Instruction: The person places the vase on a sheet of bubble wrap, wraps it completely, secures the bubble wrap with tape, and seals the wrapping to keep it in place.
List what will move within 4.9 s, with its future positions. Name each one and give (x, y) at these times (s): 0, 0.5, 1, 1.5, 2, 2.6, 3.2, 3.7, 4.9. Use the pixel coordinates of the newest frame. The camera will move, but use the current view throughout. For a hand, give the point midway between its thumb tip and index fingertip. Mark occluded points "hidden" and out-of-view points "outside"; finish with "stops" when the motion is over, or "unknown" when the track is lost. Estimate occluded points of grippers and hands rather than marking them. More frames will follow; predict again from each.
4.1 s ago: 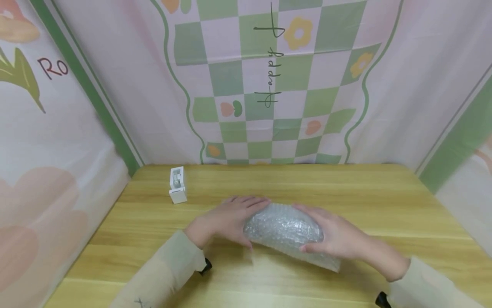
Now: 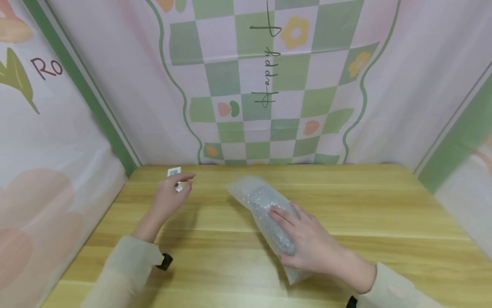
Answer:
left hand: (204, 179) (181, 183) (182, 189) (185, 189) (188, 191) (183, 184) (181, 188) (182, 193) (184, 197)

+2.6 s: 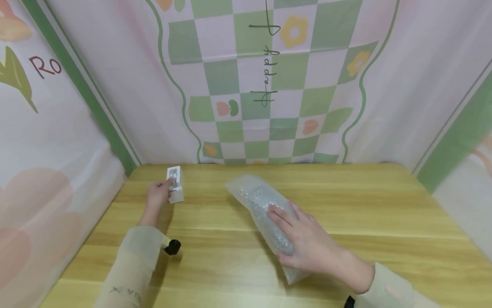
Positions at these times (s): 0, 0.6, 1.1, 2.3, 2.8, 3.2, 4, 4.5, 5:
piece of clear tape: hidden (171, 189) (173, 193) (174, 195) (174, 195) (175, 194) (178, 195) (209, 199) (239, 196)
left hand: (182, 183) (180, 187) (181, 193) (183, 196) (183, 197) (184, 197) (195, 195) (223, 199) (253, 198)

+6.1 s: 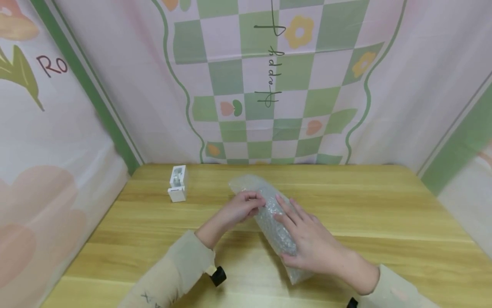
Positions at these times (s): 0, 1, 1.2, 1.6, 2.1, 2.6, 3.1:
left hand: (275, 205) (268, 212) (267, 213) (267, 218) (274, 210) (278, 207) (281, 203)

